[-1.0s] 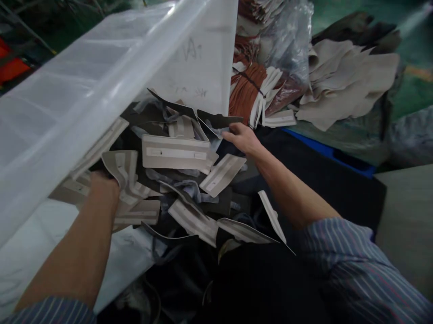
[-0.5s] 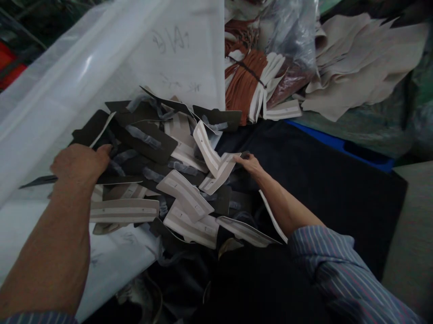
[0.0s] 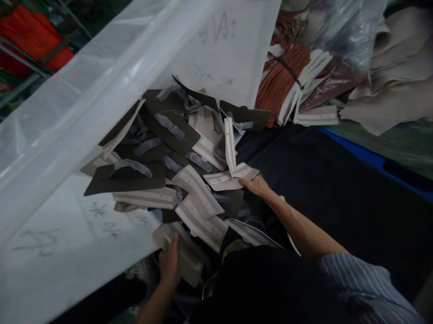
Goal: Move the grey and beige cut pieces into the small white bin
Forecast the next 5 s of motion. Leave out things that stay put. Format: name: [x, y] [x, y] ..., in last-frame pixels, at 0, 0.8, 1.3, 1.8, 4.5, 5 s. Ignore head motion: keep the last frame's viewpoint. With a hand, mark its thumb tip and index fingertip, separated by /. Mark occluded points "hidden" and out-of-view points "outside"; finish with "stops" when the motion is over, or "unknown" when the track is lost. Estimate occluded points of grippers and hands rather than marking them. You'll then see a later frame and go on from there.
small white plastic bin: [125, 135] [116, 143] outside hidden [154, 108] [154, 108]
pile of grey and beige cut pieces: [176, 167] [181, 163] [165, 144] [150, 129] [104, 99] [104, 99]
left hand: [176, 235]/[176, 245] [172, 231]/[177, 231] [93, 212]/[112, 208] unknown
right hand: [242, 179]/[248, 174] [220, 191]/[220, 191] [96, 117]/[101, 129] [196, 160]/[203, 146] outside/[42, 5] [318, 157]/[339, 140]

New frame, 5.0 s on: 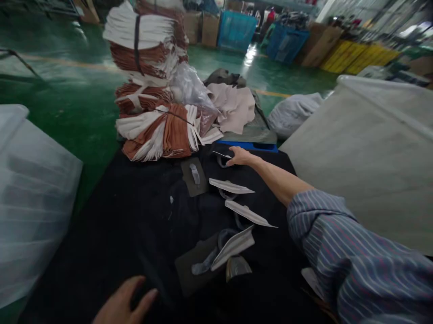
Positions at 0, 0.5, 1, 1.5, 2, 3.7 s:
small bunch of grey and beige cut pieces: [222, 157] [221, 167] [232, 219] outside hidden hidden
grey and beige cut piece with handle: hidden hidden hidden hidden [85, 255] outside
grey cut piece with handle: [198, 265] [198, 265] [198, 265] [198, 265] [198, 265] [189, 215]
left hand: [153, 287]/[144, 281] [207, 264]/[208, 267] [241, 225]/[232, 221] outside unknown
right hand: [228, 164]/[229, 150] [231, 171]/[229, 172] [230, 215]/[229, 220] unknown

